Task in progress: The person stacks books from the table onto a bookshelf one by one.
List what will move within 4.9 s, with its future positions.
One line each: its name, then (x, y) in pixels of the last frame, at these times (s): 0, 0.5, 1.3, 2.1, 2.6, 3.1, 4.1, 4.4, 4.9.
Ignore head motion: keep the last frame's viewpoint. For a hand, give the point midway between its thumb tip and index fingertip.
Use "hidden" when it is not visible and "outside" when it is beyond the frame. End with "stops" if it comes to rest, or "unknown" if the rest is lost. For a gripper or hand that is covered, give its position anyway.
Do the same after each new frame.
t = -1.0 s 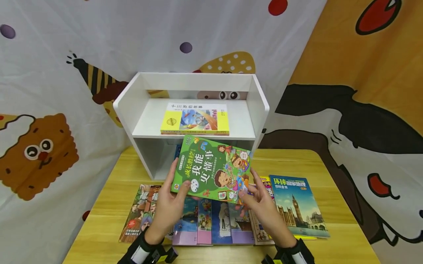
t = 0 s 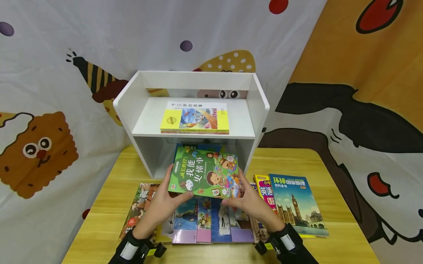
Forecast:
green children's book: (205, 172) (202, 177) (199, 178) (198, 170) (198, 166) (198, 165) stops
right hand: (234, 184) (229, 184) (220, 188) (219, 183) (221, 181) (223, 181) (221, 174) stops

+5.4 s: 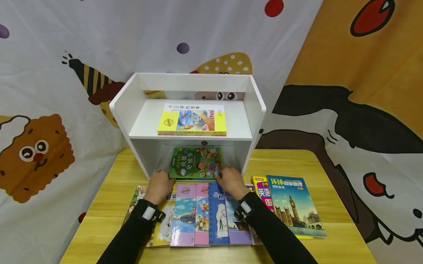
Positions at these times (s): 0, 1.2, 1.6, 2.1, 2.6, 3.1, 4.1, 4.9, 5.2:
yellow Wimpy Kid book: (164, 223) (164, 223) (167, 215) (167, 213) (168, 211) (167, 203) (194, 197) (190, 182) (191, 179)
left hand: (173, 182) (165, 198) (166, 199) (166, 196) (165, 193) (161, 188) (170, 179) (159, 173) (160, 175)
right hand: (220, 178) (207, 209) (193, 216) (192, 218) (194, 217) (194, 209) (221, 193) (230, 186) (232, 185)

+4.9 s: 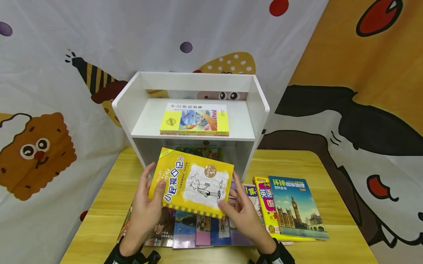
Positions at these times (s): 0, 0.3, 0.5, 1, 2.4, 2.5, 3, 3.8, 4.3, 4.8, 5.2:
yellow Wimpy Kid book: (192, 183) (194, 179) (196, 177) (195, 165) (194, 126) (194, 125) (194, 119) (194, 114) stops
left hand: (161, 173) (162, 175) (168, 179) (167, 174) (168, 141) (168, 139) (168, 134) (168, 130) (168, 131) (164, 140) (167, 155)
right hand: (233, 187) (234, 185) (233, 188) (231, 176) (227, 141) (226, 140) (223, 133) (223, 128) (224, 128) (232, 137) (242, 160)

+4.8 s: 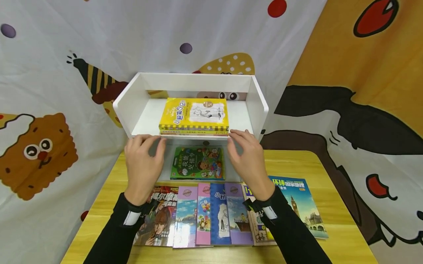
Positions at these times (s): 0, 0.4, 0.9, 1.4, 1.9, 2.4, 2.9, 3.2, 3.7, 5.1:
blue geography book with Big Ben cover: (301, 205) (301, 205) (301, 205) (301, 205) (293, 206) (291, 206) (290, 198) (283, 198) (247, 199) (217, 179)
left hand: (164, 140) (167, 155) (171, 180) (174, 195) (176, 198) (176, 198) (180, 197) (183, 194) (196, 179) (183, 172)
right hand: (231, 137) (241, 159) (278, 180) (313, 201) (310, 204) (313, 200) (316, 190) (311, 189) (273, 184) (248, 194)

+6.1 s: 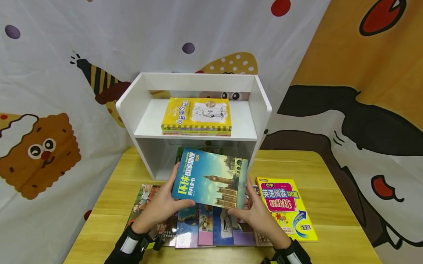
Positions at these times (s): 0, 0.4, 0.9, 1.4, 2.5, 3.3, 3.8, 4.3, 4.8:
blue geography book with Big Ben cover: (211, 179) (204, 181) (198, 185) (199, 181) (201, 167) (200, 164) (200, 163) (199, 163) (202, 160)
left hand: (187, 183) (182, 183) (179, 190) (180, 188) (180, 181) (179, 181) (177, 180) (177, 180) (186, 186)
right hand: (241, 192) (233, 188) (225, 190) (222, 193) (226, 179) (224, 177) (224, 176) (224, 176) (225, 185)

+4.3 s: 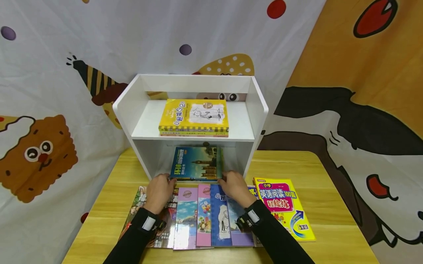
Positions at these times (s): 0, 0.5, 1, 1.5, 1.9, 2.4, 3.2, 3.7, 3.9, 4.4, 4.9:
dark red Sherlock Holmes book: (166, 219) (166, 219) (166, 219) (166, 219) (162, 217) (163, 215) (188, 199) (197, 192) (200, 192) (201, 195) (193, 174)
left hand: (174, 181) (183, 187) (177, 194) (159, 197) (157, 200) (158, 195) (173, 184) (175, 184) (169, 177) (179, 182) (165, 176)
right hand: (222, 177) (223, 186) (227, 201) (226, 203) (225, 204) (223, 204) (206, 205) (218, 195) (223, 192) (229, 185) (232, 183)

